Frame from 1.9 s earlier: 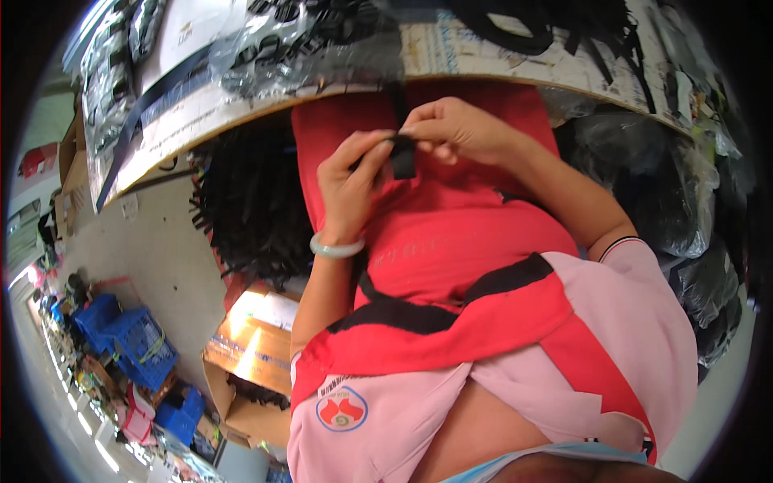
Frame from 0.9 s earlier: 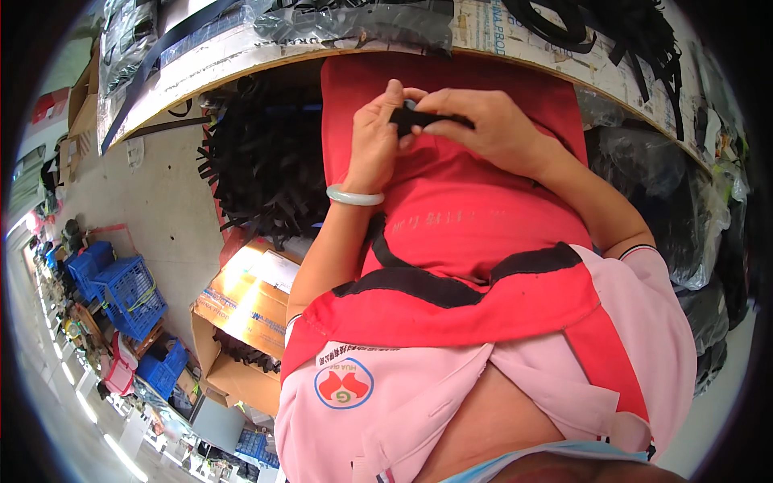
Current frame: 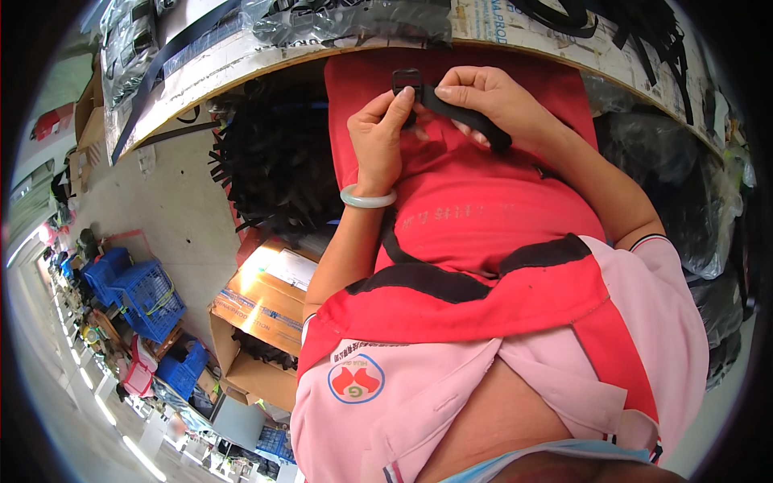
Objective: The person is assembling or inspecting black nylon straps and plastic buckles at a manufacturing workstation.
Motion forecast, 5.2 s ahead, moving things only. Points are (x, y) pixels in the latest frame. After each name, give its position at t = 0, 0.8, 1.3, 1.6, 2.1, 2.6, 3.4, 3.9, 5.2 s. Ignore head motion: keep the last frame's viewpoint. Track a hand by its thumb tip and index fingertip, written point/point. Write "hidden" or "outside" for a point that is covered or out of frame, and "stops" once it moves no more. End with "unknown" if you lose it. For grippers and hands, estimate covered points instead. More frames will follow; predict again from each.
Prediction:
black nylon strap: (473, 118) (468, 106) (466, 105) (438, 71) (441, 98) (331, 149) hidden hidden hidden
black nylon strap: hidden hidden hidden hidden hidden (542, 10) (487, 123) (470, 123) (407, 109)
black plastic buckle: (407, 82) (408, 75) (424, 80) (413, 78) (427, 83) (297, 180) hidden hidden hidden
black plastic buckle: (408, 120) (405, 119) (403, 118) (406, 111) hidden hidden (390, 85) (406, 85) (405, 129)
left hand: (407, 92)/(421, 95) (418, 92)/(417, 82) (401, 90)/(416, 81) (407, 81)/(418, 78) (421, 91)/(423, 79) (289, 189)/(292, 178) (395, 95)/(409, 93) (407, 103)/(405, 92) (392, 141)/(394, 128)
right hand: (441, 93)/(445, 107) (442, 69)/(439, 85) (442, 62)/(430, 65) (460, 73)/(456, 67) (442, 80)/(446, 79) (455, 36)/(457, 44) (441, 88)/(440, 93) (426, 86)/(426, 95) (419, 82)/(422, 94)

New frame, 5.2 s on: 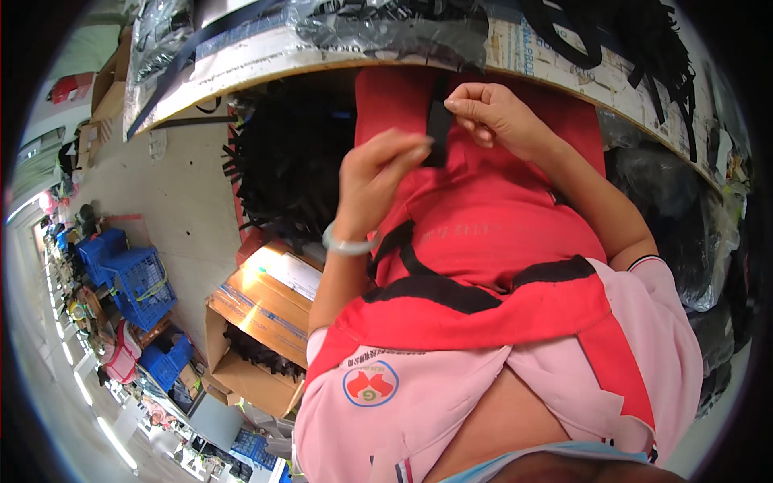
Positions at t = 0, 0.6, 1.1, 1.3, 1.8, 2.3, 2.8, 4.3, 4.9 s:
black nylon strap: hidden hidden hidden hidden hidden (569, 38) (592, 44) (492, 124) (483, 134)
handful of black plastic buckles: hidden hidden outside outside outside (447, 70) (459, 98) (480, 164) (475, 171)
left hand: (422, 155)/(424, 143) outside outside outside outside (455, 28)/(469, 22) (461, 66)/(475, 72) (511, 135)/(517, 120) (505, 139)/(510, 142)
right hand: (452, 103)/(453, 115) (493, 56)/(490, 62) (490, 59)/(490, 61) (487, 57)/(487, 59) (486, 55)/(485, 58) (512, 33)/(506, 53) (528, 3)/outside (503, 141)/(488, 130) (493, 143)/(480, 134)

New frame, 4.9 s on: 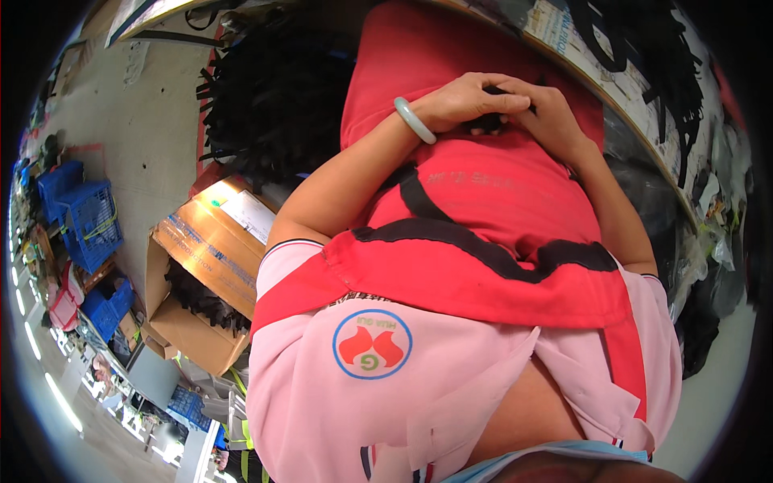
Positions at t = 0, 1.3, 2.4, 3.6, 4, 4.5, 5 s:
black nylon strap: (498, 92) (536, 112) (543, 106) (511, 80) (385, 90) hidden hidden
handful of black plastic buckles: (486, 122) (490, 104) (478, 90) (465, 67) (241, 124) (427, 99) (451, 65)
black plastic buckle: hidden (515, 68) (513, 62) (506, 65) (316, 84) hidden hidden
black plastic buckle: hidden hidden hidden hidden hidden (452, 79) (463, 39)
left hand: (527, 97)/(526, 105) (517, 81)/(516, 80) (501, 66)/(500, 62) (498, 67)/(502, 54) (247, 82)/(247, 71) (427, 46)/(462, 70) (465, 39)/(468, 39)
right hand: (507, 101)/(496, 90) (533, 67)/(515, 56) (529, 60)/(514, 64) (517, 58)/(513, 76) (472, 28)/(467, 38) (467, 71)/(459, 77) (526, 33)/(525, 29)

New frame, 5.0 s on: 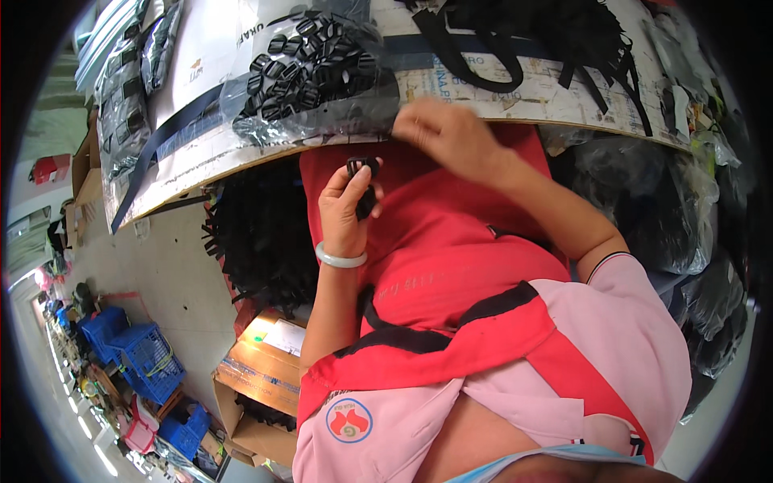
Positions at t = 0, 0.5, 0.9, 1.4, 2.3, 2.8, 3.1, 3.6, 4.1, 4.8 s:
black nylon strap: (477, 80) (466, 104) (509, 75) (453, 77) (440, 190) (404, 176) (386, 198) hidden hidden hidden
black nylon strap: hidden hidden hidden hidden (458, 114) (458, 114) (458, 114) (493, 78) (496, 76) (453, 92)
handful of black plastic buckles: (364, 199) (379, 209) (386, 205) (390, 205) (382, 204) (381, 201) (365, 220) (247, 278) (357, 213) (381, 218)
black plastic buckle: (362, 168) (384, 179) (391, 172) (394, 168) (397, 165) (391, 163) (382, 189) hidden hidden hidden
left hand: (363, 169)/(367, 163) (387, 186)/(391, 185) (397, 180)/(398, 174) (395, 179)/(400, 181) (380, 169)/(389, 165) (386, 168)/(387, 160) (374, 195)/(375, 185) (228, 267)/(231, 250) (357, 192)/(359, 172) (383, 191)/(385, 196)
right hand: (406, 130)/(407, 122) (449, 86)/(456, 78) (434, 85)/(427, 62) (444, 55)/(447, 44) (407, 155)/(402, 153) (414, 183)/(429, 190) (391, 179)/(396, 191) (413, 64)/(420, 53) (422, 61)/(422, 46) (452, 19)/(463, 16)

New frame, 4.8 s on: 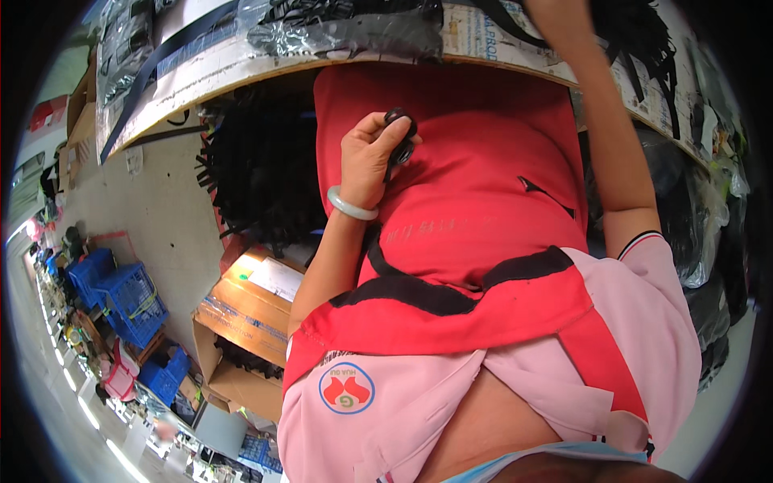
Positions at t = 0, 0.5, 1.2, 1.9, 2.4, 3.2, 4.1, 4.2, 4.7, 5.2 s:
black nylon strap: (507, 24) (458, 128) (450, 132) (414, 110) (266, 219) hidden hidden hidden hidden hidden
black nylon strap: hidden hidden hidden hidden hidden (440, 128) (426, 117) (428, 120) (435, 118) (392, 102)
handful of black plastic buckles: (399, 151) (406, 138) (385, 145) (395, 138) (214, 237) (368, 143) (363, 132) (363, 130) (360, 124) (368, 137)
black plastic buckle: (400, 122) (404, 97) (407, 101) (411, 96) hidden hidden hidden hidden hidden hidden
black plastic buckle: hidden hidden hidden hidden hidden (366, 94) (353, 85) (352, 84) (380, 95) (373, 92)
left hand: (405, 122)/(405, 128) (412, 110)/(414, 101) (393, 112)/(401, 104) (397, 105)/(400, 96) (195, 219)/(199, 205) (362, 104)/(375, 102) (364, 97)/(349, 84) (363, 99)/(350, 85) (384, 106)/(377, 89) (370, 97)/(372, 92)
right hand: outside (436, 101)/(441, 117) (421, 91)/(415, 93) (425, 85)/(432, 99) outside (419, 106)/(419, 112) (396, 86)/(392, 93) (392, 84)/(385, 88) (391, 81)/(378, 87) (408, 110)/(427, 121)

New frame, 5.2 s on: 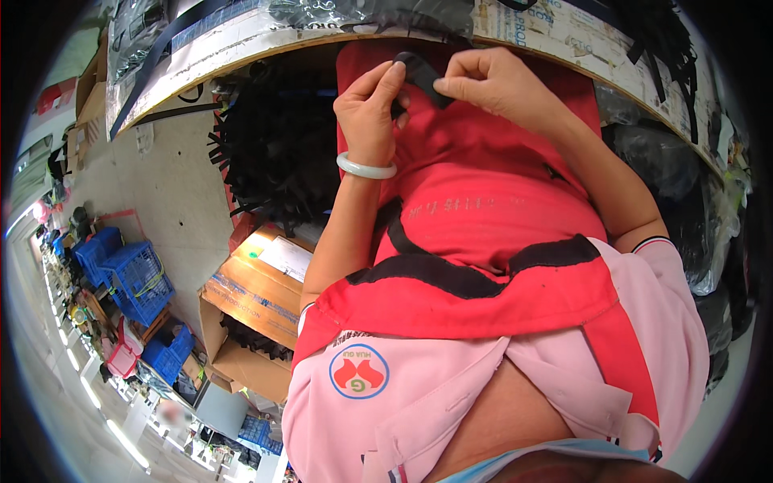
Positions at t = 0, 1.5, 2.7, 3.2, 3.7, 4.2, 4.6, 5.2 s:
black nylon strap: hidden (525, 30) (458, 102) (460, 102) (434, 84) (415, 109) hidden hidden
handful of black plastic buckles: (396, 110) (371, 133) (388, 105) (395, 108) (403, 111) (306, 157) (262, 183) (376, 112)
black plastic buckle: hidden (364, 97) (400, 77) (416, 82) (415, 72) (393, 136) hidden hidden
left hand: (401, 69)/(403, 65) (370, 95)/(371, 91) (416, 87)/(415, 93) (412, 96)/(414, 79) (408, 74)/(413, 68) (377, 137)/(385, 134) (251, 159)/(251, 147) (378, 89)/(381, 79)
right hand: (441, 85)/(459, 98) outside (428, 71)/(427, 81) (425, 67)/(416, 70) (444, 91)/(460, 102) (451, 53)/(452, 66) (568, 1)/outside outside

